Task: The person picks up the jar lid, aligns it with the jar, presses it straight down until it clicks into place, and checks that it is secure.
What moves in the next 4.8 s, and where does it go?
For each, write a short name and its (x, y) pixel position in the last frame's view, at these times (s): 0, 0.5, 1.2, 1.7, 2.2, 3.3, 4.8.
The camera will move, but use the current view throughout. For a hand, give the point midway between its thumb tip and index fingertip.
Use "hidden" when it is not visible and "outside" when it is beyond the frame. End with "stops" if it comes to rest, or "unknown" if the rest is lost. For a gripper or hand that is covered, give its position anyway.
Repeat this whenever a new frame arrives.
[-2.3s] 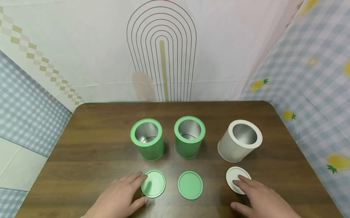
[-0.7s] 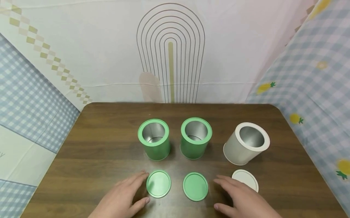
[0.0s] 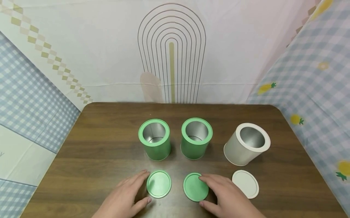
right hand: (200, 190) (193, 185) (187, 186) (180, 189) (175, 188) (171, 189) (168, 183)

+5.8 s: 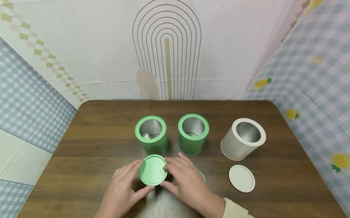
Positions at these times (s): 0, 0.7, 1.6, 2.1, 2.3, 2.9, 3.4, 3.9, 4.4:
round green lid: (154, 170) (152, 162) (149, 152) (150, 146) (149, 144) (149, 141) (149, 139) (150, 136) (149, 132)
left hand: (151, 172) (148, 163) (145, 153) (146, 148) (145, 147) (145, 144) (144, 142) (145, 139) (145, 134)
right hand: (164, 176) (162, 169) (159, 158) (159, 152) (159, 151) (158, 148) (158, 143) (159, 140) (158, 135)

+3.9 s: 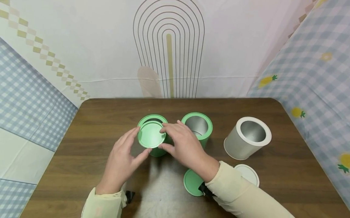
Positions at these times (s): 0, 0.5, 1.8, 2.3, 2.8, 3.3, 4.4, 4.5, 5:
round green lid: (152, 135) (151, 131) (152, 129) stops
left hand: (147, 138) (147, 133) (146, 129) stops
right hand: (161, 139) (161, 134) (160, 131) (160, 129) (161, 127) (161, 127) (159, 130) stops

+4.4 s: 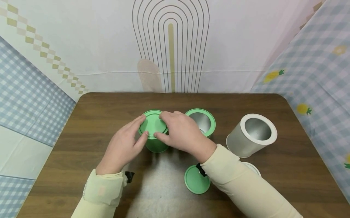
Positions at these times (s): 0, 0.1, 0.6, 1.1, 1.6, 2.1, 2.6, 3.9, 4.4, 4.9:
left hand: (148, 124) (147, 124) (147, 125) (148, 126) (148, 126) (148, 125) (148, 125) (159, 141) (168, 146) (175, 150)
right hand: (160, 127) (160, 128) (158, 127) (159, 128) (158, 128) (158, 126) (159, 125) (170, 138) (175, 146) (184, 152)

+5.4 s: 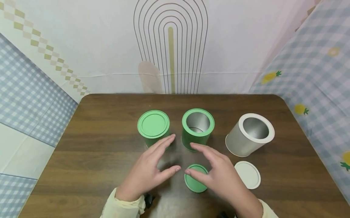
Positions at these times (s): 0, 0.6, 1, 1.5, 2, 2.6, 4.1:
left hand: (179, 151) (186, 159) (189, 161) (189, 164) (189, 167) (190, 173) (195, 177)
right hand: (190, 158) (196, 163) (197, 166) (197, 168) (199, 171) (201, 176) (202, 178)

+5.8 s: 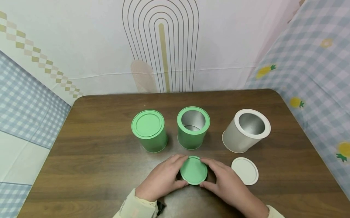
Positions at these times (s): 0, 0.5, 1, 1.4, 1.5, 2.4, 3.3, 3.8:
round green lid: (194, 170) (194, 169) (194, 169) (194, 168) (194, 168) (194, 166) (194, 164) (194, 163)
left hand: (190, 170) (190, 169) (190, 168) (190, 166) (190, 166) (189, 165) (189, 163) (189, 162)
right hand: (201, 172) (202, 171) (202, 170) (202, 169) (202, 169) (203, 167) (203, 165) (203, 164)

